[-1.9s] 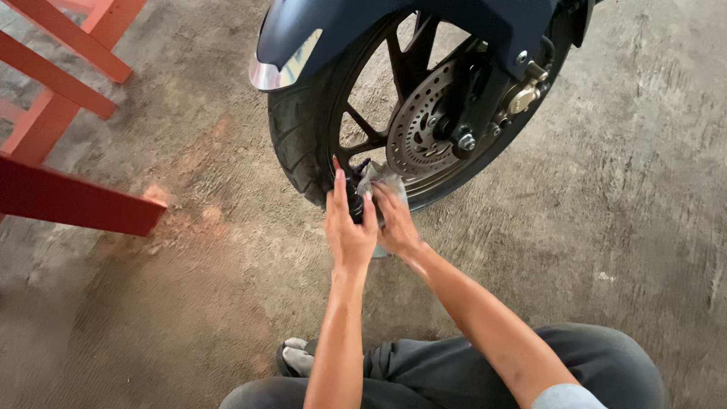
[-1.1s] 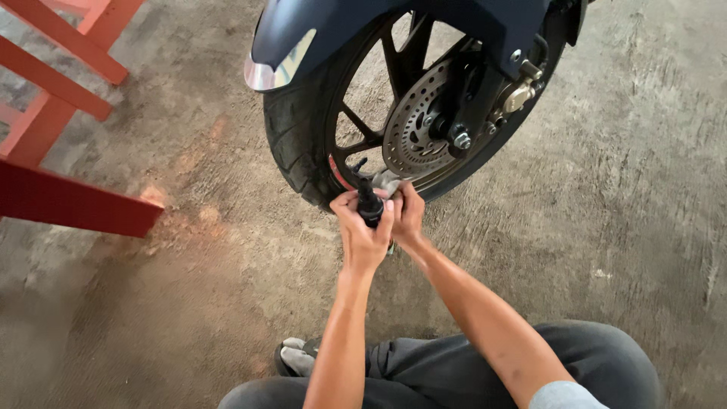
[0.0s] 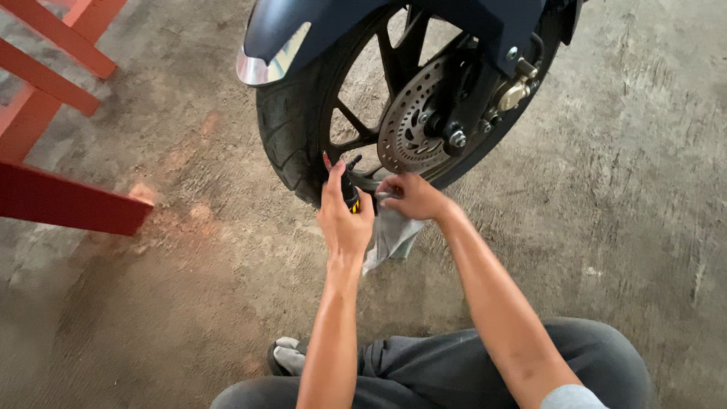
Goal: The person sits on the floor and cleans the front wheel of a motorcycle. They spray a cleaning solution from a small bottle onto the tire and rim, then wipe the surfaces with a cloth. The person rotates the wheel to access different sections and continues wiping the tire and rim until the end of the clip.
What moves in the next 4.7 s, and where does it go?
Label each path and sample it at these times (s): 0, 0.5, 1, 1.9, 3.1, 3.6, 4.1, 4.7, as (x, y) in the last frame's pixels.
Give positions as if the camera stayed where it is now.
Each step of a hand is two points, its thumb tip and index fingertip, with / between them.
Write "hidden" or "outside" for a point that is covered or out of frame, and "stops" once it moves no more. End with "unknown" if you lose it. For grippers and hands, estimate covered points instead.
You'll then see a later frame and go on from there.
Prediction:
small black spray bottle with yellow label: (350, 194) (349, 198) (327, 202) (317, 205) stops
grey cleaning cloth: (393, 233) (391, 238) (381, 170) (379, 184) (364, 146) (363, 143) (359, 151) (347, 171)
left hand: (360, 188)/(339, 162) (357, 187)/(337, 170) (335, 187)/(303, 180) (328, 192)/(295, 182) stops
right hand: (384, 204)/(379, 194) (375, 198)/(373, 189) (408, 156)/(431, 141) (367, 191)/(361, 161) (358, 175)/(358, 149) (355, 182)/(362, 148) (368, 176)/(358, 147) (358, 154)/(346, 134)

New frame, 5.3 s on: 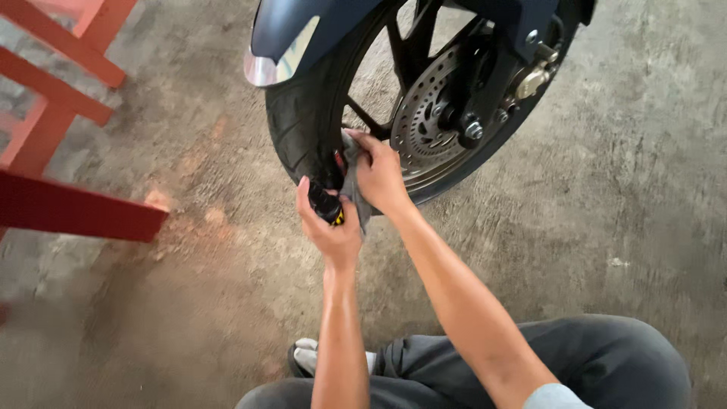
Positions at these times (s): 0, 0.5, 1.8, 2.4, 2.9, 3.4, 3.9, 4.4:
grey cleaning cloth: (354, 176) (368, 131) (388, 144) (401, 182) (403, 182) (377, 134) (379, 134) (373, 171)
right hand: (362, 152)/(350, 128) (403, 126)/(404, 88) (376, 175)/(370, 142) (384, 169)/(393, 141) (381, 174)/(376, 149) (366, 154)/(391, 120) (370, 163)/(387, 129) (391, 191)/(378, 167)

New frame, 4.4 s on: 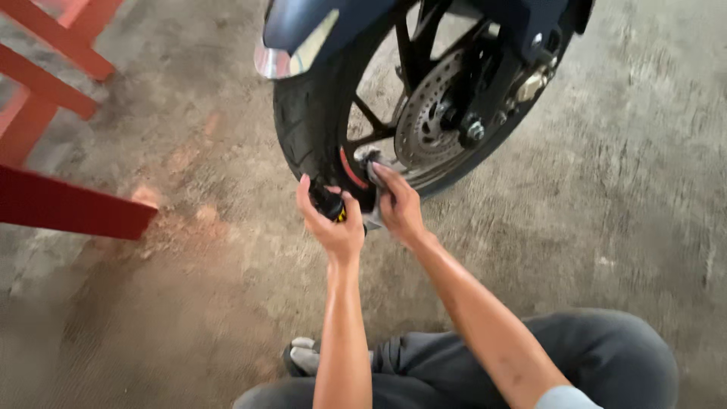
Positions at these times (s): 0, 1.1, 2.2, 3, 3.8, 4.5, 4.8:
small black spray bottle with yellow label: (329, 204) (327, 205) (327, 207) (324, 207) (324, 208) (360, 224) (333, 216)
grey cleaning cloth: (373, 170) (398, 200) (380, 210) (380, 204) (384, 210) (396, 217) (369, 188)
left hand: (344, 192)/(305, 177) (340, 194)/(302, 179) (340, 195)/(300, 181) (336, 197)/(299, 183) (338, 195)/(299, 181) (371, 210)/(345, 202) (347, 202)/(307, 195)
right hand: (389, 190)/(377, 166) (409, 189)/(405, 173) (391, 205)/(392, 173) (394, 195)/(402, 161) (402, 184)/(408, 161) (403, 195)/(416, 160) (377, 203)/(368, 173)

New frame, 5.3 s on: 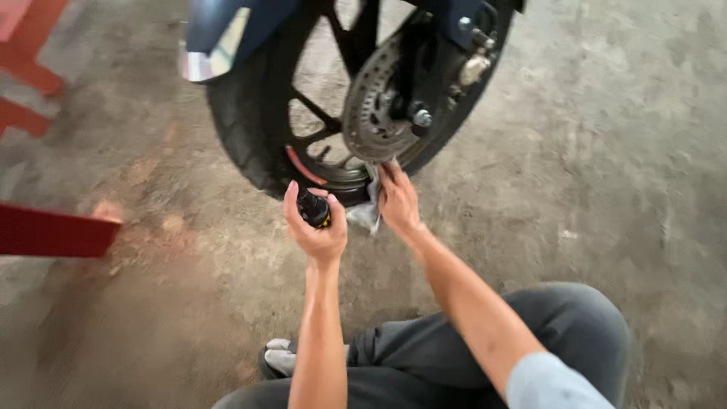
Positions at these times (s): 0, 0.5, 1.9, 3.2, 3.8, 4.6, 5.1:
small black spray bottle with yellow label: (315, 209) (324, 207) (381, 212) (379, 222) stops
grey cleaning cloth: (368, 204) (363, 198) (417, 205) (412, 213) stops
motorcycle front wheel with black tire and brake disc: (361, 93) (361, 93) (361, 93) (365, 103) (371, 99) (368, 108) (374, 105)
left hand: (329, 197)/(292, 184) (337, 194)/(303, 179) (397, 207)/(385, 197) (329, 200)/(300, 198) (318, 189)/(296, 182) (356, 205)/(332, 193) (345, 198)/(319, 196)
right hand: (386, 184)/(379, 162) (375, 187)/(375, 170) (413, 181)/(417, 175) (422, 145)/(422, 133) (417, 155)/(421, 156) (428, 142)/(428, 121) (431, 140)/(430, 124)

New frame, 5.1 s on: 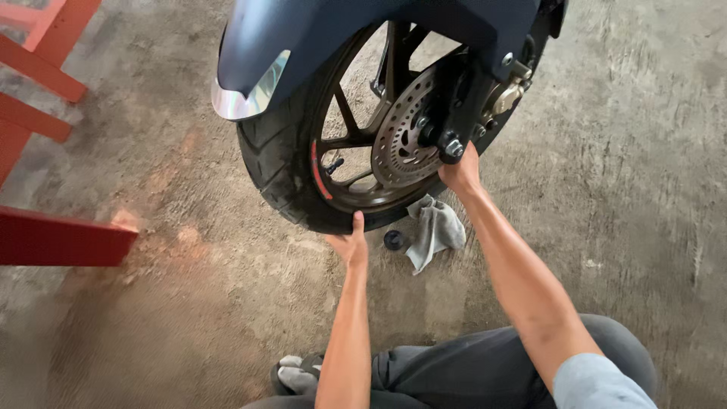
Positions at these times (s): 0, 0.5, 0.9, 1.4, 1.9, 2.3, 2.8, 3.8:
small black spray bottle with yellow label: (394, 240) (394, 240) (394, 240) (394, 240) (394, 240) (394, 240) (394, 240) (370, 235)
left hand: (358, 213)/(331, 209) (324, 197)/(299, 194) (320, 189)/(281, 185) (365, 207)/(330, 206) (358, 211)/(330, 214) (340, 197)/(306, 191) (314, 196)/(261, 187) (383, 231)/(352, 214)
right hand: (447, 157)/(446, 141) (422, 172)/(429, 156) (414, 175)/(422, 159) (450, 153)/(462, 141) (452, 150)/(461, 136) (451, 170)/(468, 153) (428, 182)/(440, 183) (430, 200)/(431, 192)

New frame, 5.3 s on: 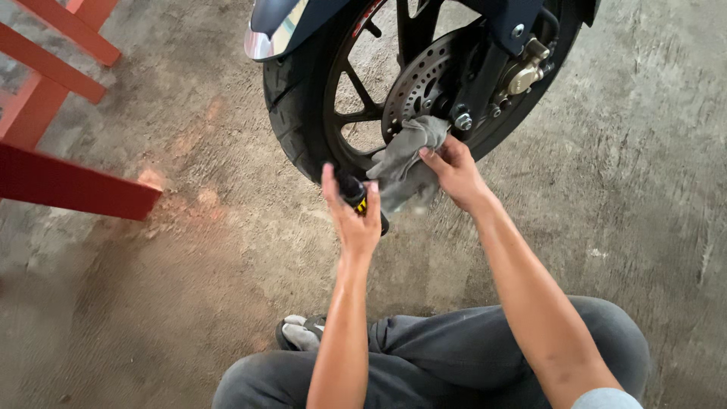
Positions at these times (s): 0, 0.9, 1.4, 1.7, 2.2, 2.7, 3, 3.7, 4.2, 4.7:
small black spray bottle with yellow label: (359, 199) (386, 199) (334, 190) (350, 193) (347, 192) (379, 201) (386, 205) (320, 209) (333, 203) (321, 204)
grey cleaning cloth: (407, 161) (413, 152) (414, 175) (410, 173) (414, 166) (478, 139) (465, 144) (370, 163) (460, 170) (399, 169)
left hand: (374, 186)/(327, 165) (402, 203)/(379, 160) (353, 180)/(305, 173) (361, 179)/(331, 162) (355, 181)/(330, 168) (386, 202)/(373, 176) (394, 208)/(384, 186) (332, 191)/(297, 193) (343, 186)/(313, 183) (332, 185)/(299, 183)
right hand: (421, 150)/(417, 144) (423, 140)/(417, 136) (425, 141)/(428, 141) (424, 142)/(428, 141) (434, 143)/(434, 139) (502, 113)/(500, 123) (486, 123)/(489, 123) (358, 179)/(358, 166) (424, 179)/(429, 166) (402, 178)/(399, 168)

